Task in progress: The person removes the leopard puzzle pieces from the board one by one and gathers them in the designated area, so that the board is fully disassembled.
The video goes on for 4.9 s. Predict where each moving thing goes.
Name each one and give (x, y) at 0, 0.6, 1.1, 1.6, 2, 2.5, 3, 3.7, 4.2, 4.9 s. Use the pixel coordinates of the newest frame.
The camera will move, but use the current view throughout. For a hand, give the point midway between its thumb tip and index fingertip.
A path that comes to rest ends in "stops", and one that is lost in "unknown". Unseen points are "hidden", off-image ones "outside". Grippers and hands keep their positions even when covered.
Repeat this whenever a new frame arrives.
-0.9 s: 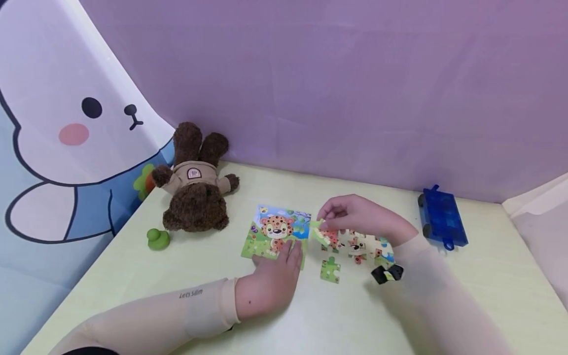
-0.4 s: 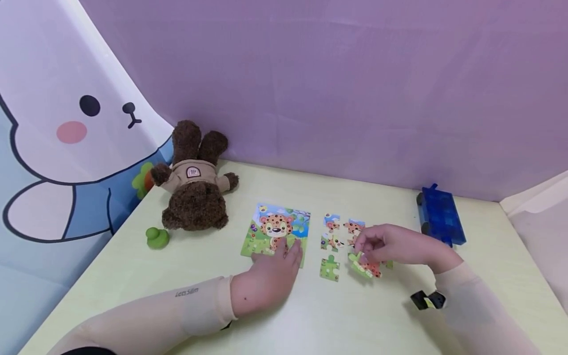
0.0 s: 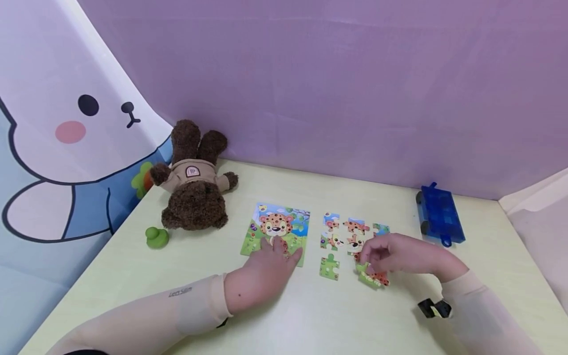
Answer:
green puzzle piece with orange leopard body: (372, 277) (358, 279) stops
green corner puzzle piece: (296, 250) (296, 250) (296, 250) (296, 250) (291, 248) (291, 248) (291, 246) (291, 245) (300, 230) (345, 230)
left hand: (289, 259) (288, 260) (288, 263) (291, 265) (292, 267) (291, 271) unknown
right hand: (365, 270) (349, 272) (347, 265) (308, 239) (285, 244) (287, 248) (288, 250) (288, 247) (295, 227) (342, 228)

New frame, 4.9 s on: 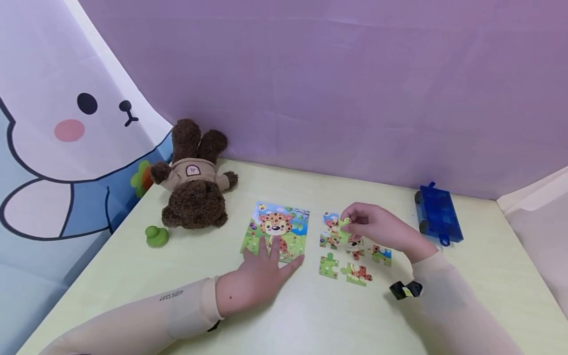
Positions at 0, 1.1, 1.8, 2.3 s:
green corner puzzle piece: (344, 229) (387, 281) stops
right hand: (341, 226) (385, 275) (380, 273) (382, 271)

